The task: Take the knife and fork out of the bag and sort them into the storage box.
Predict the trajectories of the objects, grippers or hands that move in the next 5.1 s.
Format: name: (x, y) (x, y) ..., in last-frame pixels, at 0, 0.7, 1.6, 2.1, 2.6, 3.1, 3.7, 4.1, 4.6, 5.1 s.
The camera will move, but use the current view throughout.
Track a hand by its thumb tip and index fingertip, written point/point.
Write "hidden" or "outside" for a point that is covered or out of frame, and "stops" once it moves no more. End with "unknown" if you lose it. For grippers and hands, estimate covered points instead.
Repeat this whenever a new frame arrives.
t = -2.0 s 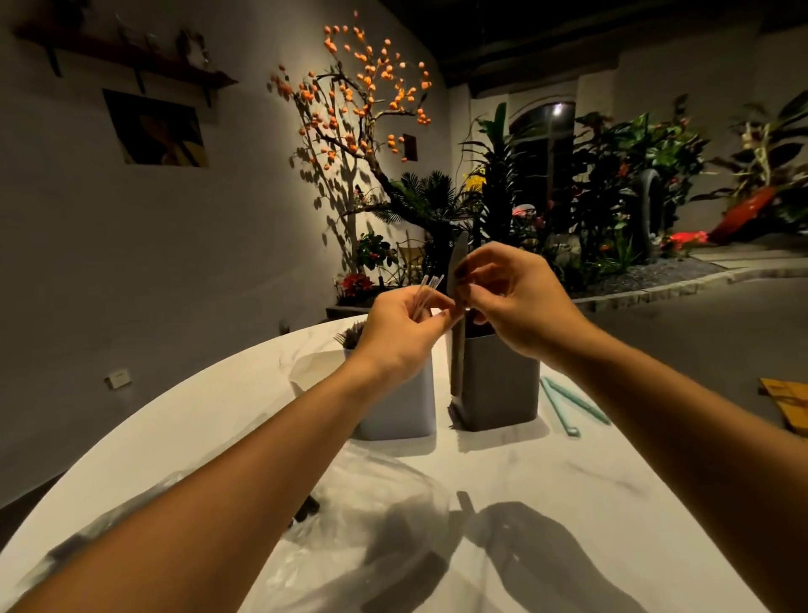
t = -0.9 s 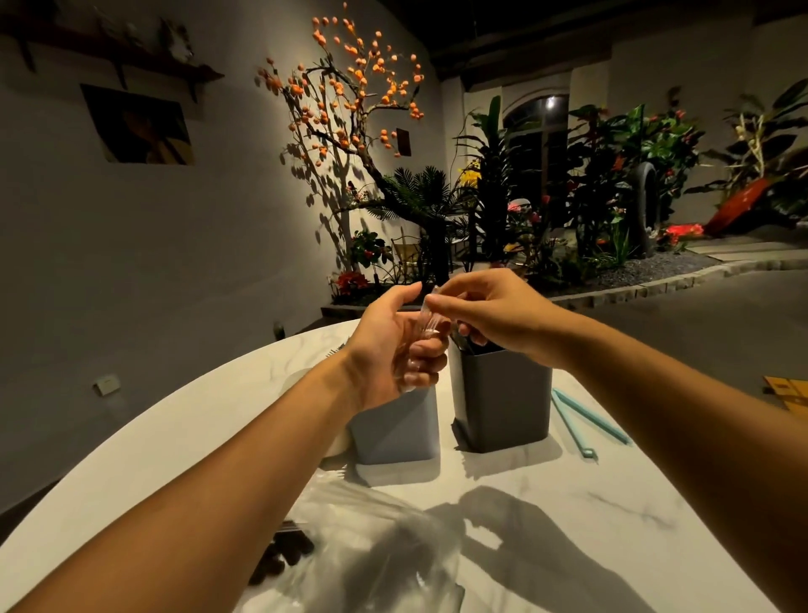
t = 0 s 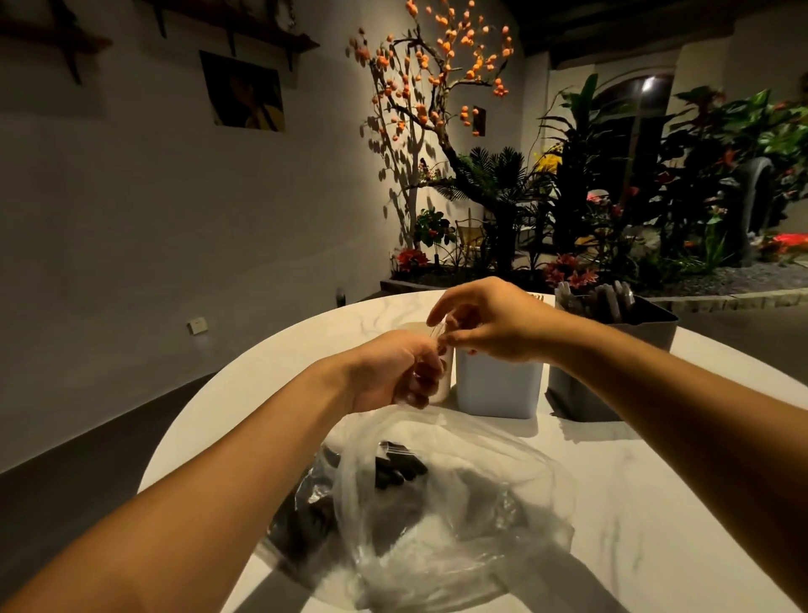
clear plastic bag of cutlery: (404, 506) (404, 506) (404, 506) (404, 506) (404, 506) (379, 508) (357, 506) (353, 492) (361, 502) (363, 507)
small clear plastic utensils: (439, 348) (416, 313) (400, 312) hidden hidden hidden hidden hidden hidden hidden
left hand: (435, 363)/(436, 364) (391, 299)/(415, 338) (402, 317)/(410, 312) (383, 323)/(404, 317) (376, 321)/(389, 322) (414, 407)/(429, 404) (393, 435)/(411, 422) (380, 444)/(414, 414) (406, 474)/(417, 446) (426, 475)/(430, 452)
right hand: (438, 341)/(426, 325) (431, 317)/(430, 310) (400, 288)/(393, 284) (403, 318)/(399, 311) (397, 321)/(397, 325) (432, 455)/(420, 448) (390, 473)/(394, 448) (388, 468)/(387, 438) (402, 484)/(394, 435) (417, 486)/(411, 448)

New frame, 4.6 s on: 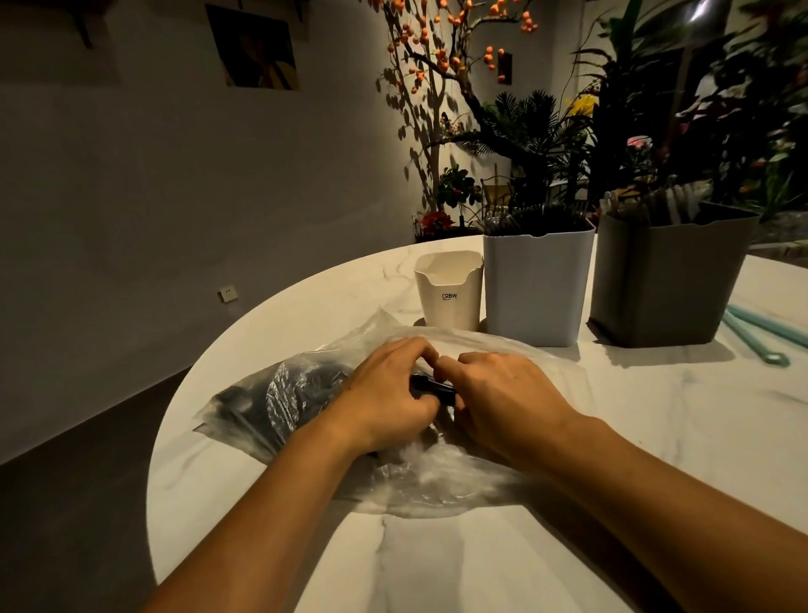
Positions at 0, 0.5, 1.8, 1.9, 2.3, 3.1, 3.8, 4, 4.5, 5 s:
clear plastic bag of cutlery: (385, 423) (381, 427) (386, 419) (426, 416) stops
dark plastic knife: hidden hidden (458, 336) (454, 332) (407, 325) (453, 330) (466, 353) (480, 343) (479, 357) (498, 363)
dark plastic fork: hidden hidden (481, 319) (482, 314) (429, 335) (457, 348) (468, 371) (477, 372) (485, 367) (484, 366)
left hand: (433, 397)/(445, 368) (454, 400)/(459, 378) (405, 348)/(365, 306) (388, 339)/(363, 318) (448, 329)/(468, 333) (469, 336)/(480, 367) (480, 347)/(498, 385) (489, 350)/(513, 402) (485, 348)/(519, 388) (484, 346)/(511, 376)
right hand: (429, 406)/(419, 358) (445, 408)/(437, 372) (523, 326)/(502, 325) (526, 321)/(506, 320) (466, 354)/(446, 332) (480, 328)/(475, 320) (496, 299)/(495, 310) (486, 313)/(486, 307) (505, 322)/(491, 309) (499, 324)/(495, 299)

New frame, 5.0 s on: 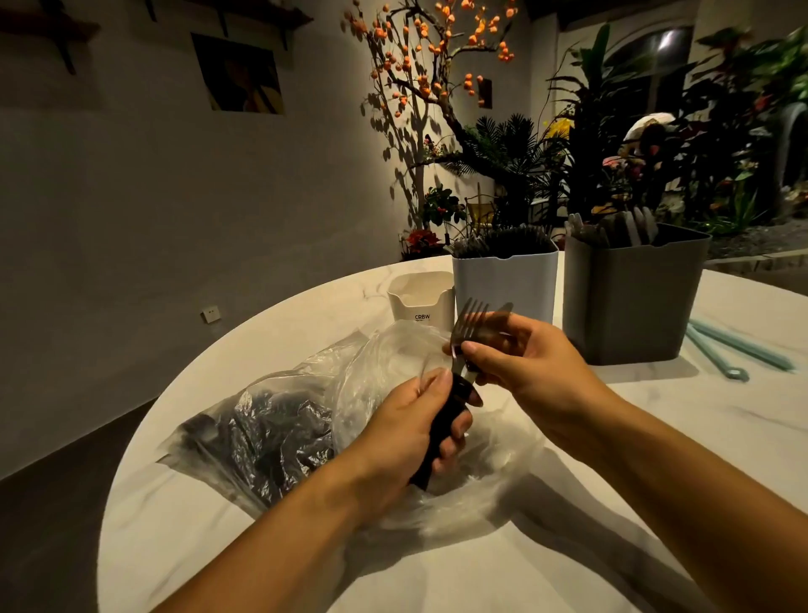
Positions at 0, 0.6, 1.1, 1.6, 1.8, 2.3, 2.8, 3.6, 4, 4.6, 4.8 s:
dark plastic knife: (463, 386) (463, 374) (529, 325) (632, 253) (659, 193) (691, 140) hidden hidden hidden hidden hidden
dark plastic fork: (449, 389) (440, 382) (485, 327) (573, 240) (600, 199) (585, 186) (551, 223) (521, 227) hidden hidden hidden
small clear plastic spoon: (431, 378) (433, 342) (478, 276) (564, 187) (591, 148) (579, 142) (541, 180) (449, 202) (449, 205) (422, 216) (414, 218)
left hand: (449, 369)/(476, 399) (458, 345)/(490, 363) (499, 286)/(532, 289) (588, 205)/(624, 208) (614, 169)/(650, 171) (595, 159)/(633, 162) (566, 188)/(596, 194) (477, 217)/(484, 222) (472, 219)/(482, 224) (408, 169)/(452, 236) (388, 173)/(443, 243)
right hand: (463, 347)/(460, 322) (459, 321)/(450, 306) (516, 244)/(498, 219) (622, 177)/(618, 133) (674, 105)/(670, 61) (711, 56)/(714, 8) (579, 151)/(561, 147) (529, 210)/(503, 184) (514, 218)/(506, 216) (430, 215)/(419, 193) (412, 200)/(407, 195)

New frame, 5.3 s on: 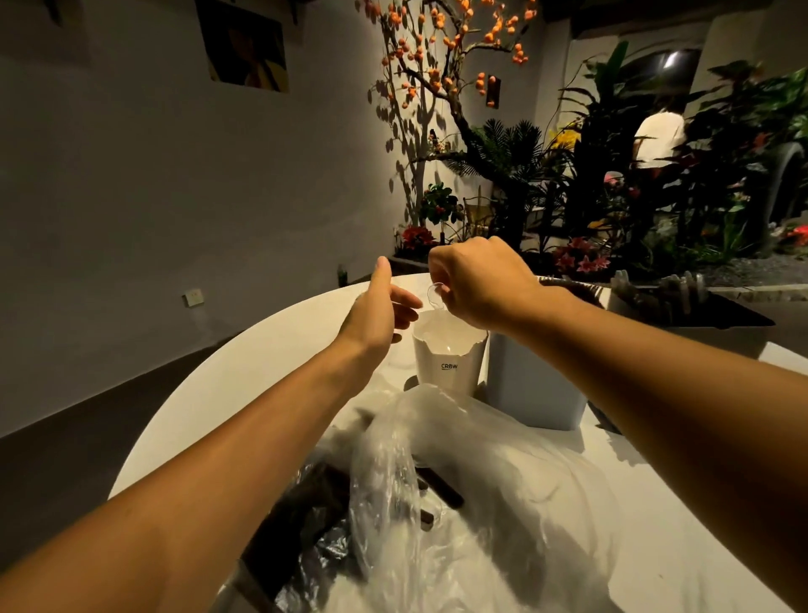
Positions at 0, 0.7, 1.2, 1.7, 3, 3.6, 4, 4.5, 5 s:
clear plastic bag of cutlery: (423, 512) (423, 512) (379, 508) (342, 532) (382, 548) (410, 593) (404, 579) outside outside
bunch of dark plastic knives: hidden hidden hidden hidden (450, 499) (482, 494) (488, 494) (471, 469) (474, 422)
bunch of dark plastic forks: hidden hidden hidden hidden (456, 485) (498, 481) (497, 485) (507, 437) (504, 407)
left hand: (380, 261)/(422, 309) (408, 330)/(427, 356) (382, 469)/(376, 497) outside/(337, 466) (460, 521)/(440, 444) (489, 414)/(482, 455) (468, 407)/(465, 441) (362, 375)/(408, 413) (346, 366)/(367, 374)
right hand: (437, 279)/(437, 279) (437, 338)/(444, 347) (437, 484)/(421, 483) (314, 593)/(323, 487) (459, 500)/(435, 464) (506, 501)/(482, 455) (492, 483)/(483, 469) (558, 420)/(554, 425) (556, 416)/(551, 412)

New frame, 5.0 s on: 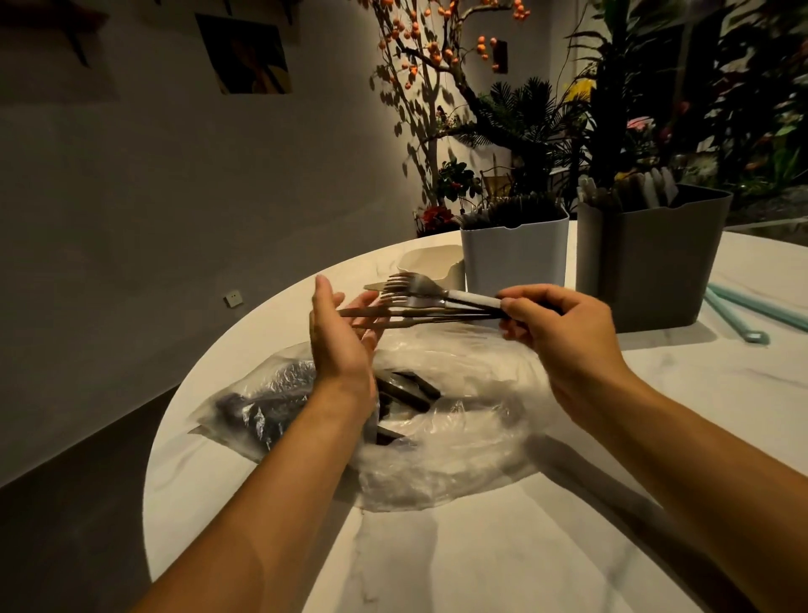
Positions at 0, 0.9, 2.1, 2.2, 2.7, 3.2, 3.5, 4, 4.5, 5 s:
bunch of dark plastic knives: (436, 315) (400, 304) (487, 340) (489, 341) (478, 353) (489, 345) (497, 322) (537, 240) (655, 152) (718, 88)
bunch of dark plastic forks: (461, 298) (401, 325) (448, 352) (443, 356) (440, 356) (464, 352) (471, 337) (485, 248) (587, 160) (641, 101)
left hand: (322, 280)/(349, 295) (410, 297)/(437, 308) (482, 323)/(504, 365) (481, 324)/(507, 360) (475, 319)/(501, 349) (487, 319)/(506, 338) (486, 296)/(515, 325) (525, 202)/(535, 215) (646, 118)/(661, 124) (696, 62)/(716, 62)
right hand: (507, 300)/(501, 295) (410, 387)/(407, 352) (512, 289)/(501, 296) (515, 289)/(507, 294) (491, 307)/(481, 307) (501, 296)/(497, 280) (506, 265)/(501, 244) (538, 183)/(532, 166) (656, 94)/(643, 84) (739, 15)/(722, 1)

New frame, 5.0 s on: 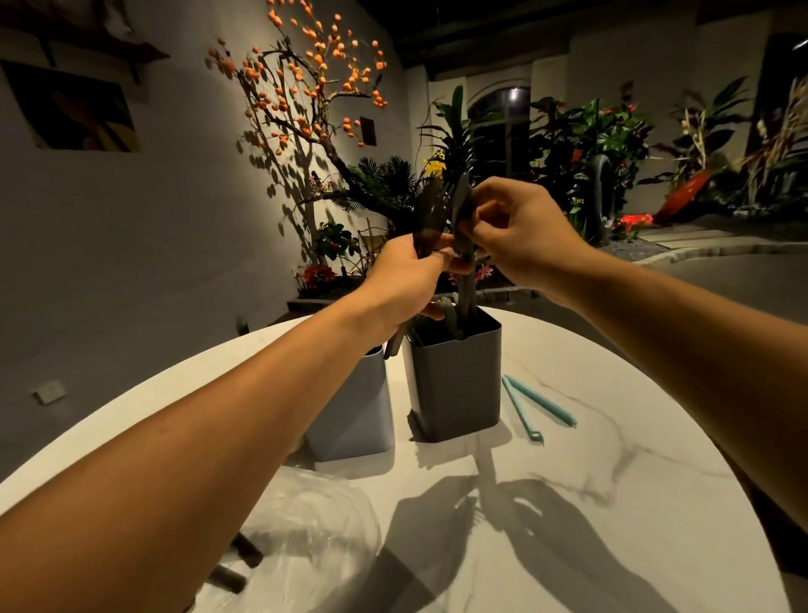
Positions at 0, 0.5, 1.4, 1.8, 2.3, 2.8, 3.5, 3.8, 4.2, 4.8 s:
clear plastic bag of cutlery: (265, 550) (265, 550) (265, 550) (265, 550) (265, 550) (265, 550) (203, 574) (227, 566) (224, 562) (230, 555)
bunch of dark plastic forks: (417, 268) (371, 316) (332, 285) (342, 325) hidden hidden hidden hidden hidden hidden
dark plastic cutlery: hidden hidden hidden hidden hidden hidden outside (163, 593) outside (161, 572)
left hand: (447, 247)/(464, 244) (408, 294)/(413, 309) (325, 277)/(326, 265) (297, 308)/(310, 303) (243, 336)/(266, 329) (231, 483)/(252, 495) outside/(132, 560) outside/(167, 501) outside/(182, 495) outside/(179, 489)
right hand: (468, 218)/(457, 206) (391, 254)/(388, 243) (335, 240)/(327, 228) (354, 312)/(343, 294) (345, 347)/(327, 351) (255, 509)/(258, 504) outside/(118, 575) (198, 602)/(181, 564) outside (193, 576)/(196, 567)

